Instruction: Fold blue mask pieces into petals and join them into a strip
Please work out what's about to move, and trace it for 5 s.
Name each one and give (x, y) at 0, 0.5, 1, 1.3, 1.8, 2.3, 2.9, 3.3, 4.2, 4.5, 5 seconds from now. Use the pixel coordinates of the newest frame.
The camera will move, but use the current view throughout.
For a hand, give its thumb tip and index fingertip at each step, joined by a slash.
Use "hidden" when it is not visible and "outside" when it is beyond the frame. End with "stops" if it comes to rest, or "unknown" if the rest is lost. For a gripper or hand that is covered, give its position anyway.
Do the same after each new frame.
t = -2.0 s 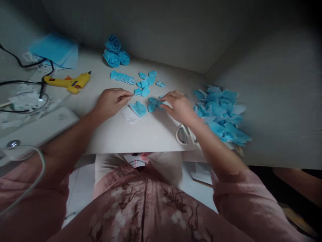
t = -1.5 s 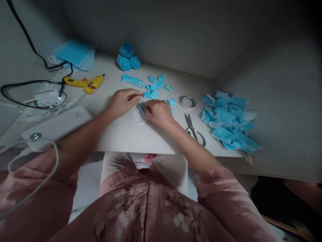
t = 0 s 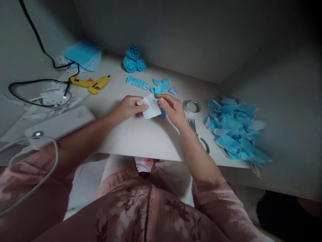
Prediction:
blue and white mask piece: (150, 106) (156, 105) (155, 106) (152, 110) (156, 102) (161, 102) (155, 97) (155, 100) (157, 107) (162, 102) (164, 111)
white-handled scissors: (198, 136) (198, 136) (198, 136) (198, 136) (198, 136) (198, 136) (198, 136) (195, 136) (200, 125) stops
left hand: (151, 108)/(147, 109) (151, 107)/(145, 109) (148, 97)/(150, 91) (151, 108)/(149, 107) (142, 98)/(142, 97) (160, 111)/(160, 88) (151, 99)/(154, 85) (153, 101)/(156, 89) (158, 104)/(159, 89) (161, 107)/(156, 110) (161, 113)/(154, 116)
right hand: (156, 99)/(153, 100) (161, 96)/(162, 102) (158, 99)/(160, 103) (154, 103)/(156, 107) (161, 96)/(161, 101) (164, 92)/(161, 98) (185, 96)/(178, 100) (187, 146)/(188, 135) (161, 98)/(162, 104) (168, 96)/(167, 103) (167, 98)/(164, 106)

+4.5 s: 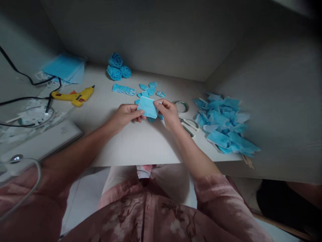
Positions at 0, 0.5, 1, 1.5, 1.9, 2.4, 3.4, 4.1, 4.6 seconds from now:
blue and white mask piece: (147, 107) (150, 116) (150, 112) (149, 112) (146, 108) (148, 104) (144, 115) (144, 108) (142, 110)
left hand: (147, 112)/(144, 116) (148, 118)/(142, 122) (146, 111)/(142, 118) (149, 118)/(142, 120) (145, 114)/(139, 116) (138, 102)/(136, 106) (141, 114)/(145, 97) (141, 97)/(144, 101) (141, 108)/(141, 97)
right hand: (152, 100)/(154, 107) (150, 103)/(151, 111) (153, 103)/(153, 110) (154, 103)/(151, 108) (154, 102)/(152, 108) (153, 100)/(154, 106) (147, 108)/(145, 97) (149, 107)/(148, 98) (150, 104)/(144, 104)

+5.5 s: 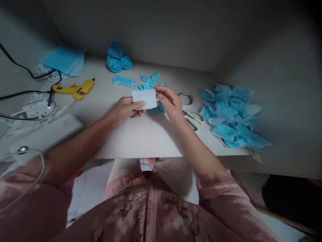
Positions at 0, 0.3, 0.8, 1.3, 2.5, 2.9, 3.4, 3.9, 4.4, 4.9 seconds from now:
blue and white mask piece: (144, 99) (142, 98) (142, 96) (141, 96) (144, 95) (146, 96) (145, 95) (141, 96) (140, 94) (139, 91)
thin white tape roll: (185, 99) (185, 99) (185, 99) (185, 99) (185, 99) (185, 99) (185, 99) (185, 99) (183, 99) (172, 101)
left hand: (149, 104)/(143, 107) (146, 100)/(142, 101) (146, 101)/(143, 103) (147, 102)/(143, 104) (145, 102)/(141, 103) (143, 102)/(141, 105) (148, 102)/(144, 106) (143, 99)/(141, 103) (142, 97)/(139, 101) (141, 93)/(138, 97)
right hand: (156, 94)/(151, 91) (152, 101)/(148, 90) (148, 103)/(148, 102) (148, 99)/(151, 102) (154, 95)/(147, 90) (150, 99)/(149, 94) (146, 104)/(147, 92) (154, 95)/(153, 88) (183, 103)/(180, 100) (183, 100)/(179, 102)

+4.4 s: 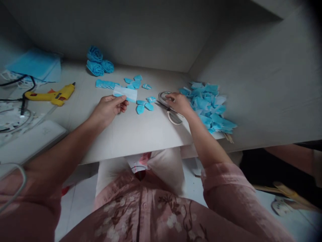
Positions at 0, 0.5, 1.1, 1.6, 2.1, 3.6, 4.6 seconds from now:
blue and white mask piece: (125, 94) (123, 91) (137, 108) (140, 110) (138, 109) (125, 93) (134, 101)
white-handled scissors: (171, 113) (171, 113) (171, 113) (171, 113) (171, 113) (179, 109) (162, 106)
thin white tape roll: (166, 97) (155, 97) (148, 107) (152, 107) (150, 104) (139, 88) (147, 97)
left hand: (127, 97)/(125, 101) (126, 92)/(123, 97) (137, 114)/(135, 115) (141, 116)/(130, 120) (139, 114)/(135, 118) (127, 98)/(123, 103) (135, 106)/(129, 111)
right hand: (166, 100)/(164, 98) (163, 96)/(161, 99) (154, 103)/(151, 107) (159, 109)/(152, 111) (155, 107)/(157, 107) (171, 113)/(172, 100) (154, 108)/(157, 106)

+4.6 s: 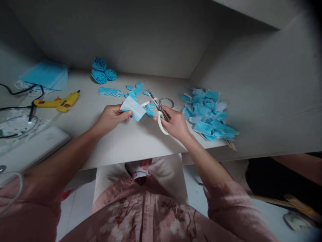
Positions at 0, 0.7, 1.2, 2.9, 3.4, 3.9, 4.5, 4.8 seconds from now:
blue and white mask piece: (133, 108) (123, 98) (124, 98) (137, 106) (129, 101) (123, 99) (124, 102) (127, 105)
white-handled scissors: (160, 113) (166, 135) (157, 134) (168, 134) (168, 134) (168, 134) (168, 138) (182, 117)
thin white tape roll: (146, 105) (132, 95) (133, 96) hidden (139, 101) (135, 103) (138, 105) (142, 106)
left hand: (134, 113)/(129, 117) (120, 102)/(121, 108) (122, 103)/(122, 110) (135, 110)/(132, 114) (131, 104)/(127, 110) (125, 100)/(123, 105) (127, 103)/(125, 107) (131, 109)/(125, 113)
right hand: (153, 115)/(157, 113) (172, 138)/(165, 130) (157, 134)/(155, 133) outside/(9, 110) unknown

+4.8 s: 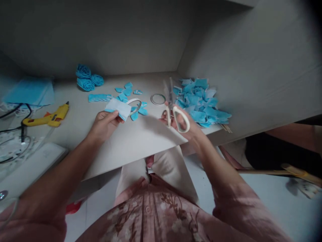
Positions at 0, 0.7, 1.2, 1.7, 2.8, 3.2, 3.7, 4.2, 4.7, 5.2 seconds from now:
blue and white mask piece: (118, 108) (124, 114) (122, 113) (120, 111) (114, 106) (115, 108) (121, 116) (124, 118) (123, 120) (116, 111)
white-handled scissors: (173, 110) (152, 117) (162, 114) (155, 119) (156, 118) (156, 118) (163, 104) (160, 105) (158, 107) (166, 102)
thin white tape roll: (133, 106) (136, 109) (136, 106) (134, 104) (130, 100) (132, 102) (139, 112) (140, 116) (140, 118) (136, 110)
left hand: (122, 112)/(118, 117) (125, 119)/(123, 120) (124, 118)/(122, 118) (123, 116)/(120, 118) (120, 109)/(116, 113) (120, 110)/(117, 111) (125, 120)/(118, 122) (126, 123)/(122, 124) (126, 122)/(121, 124) (120, 113)/(117, 115)
right hand: (174, 115)/(163, 106) (146, 126)/(148, 110) (156, 116)/(151, 111) (147, 126)/(150, 112) unknown

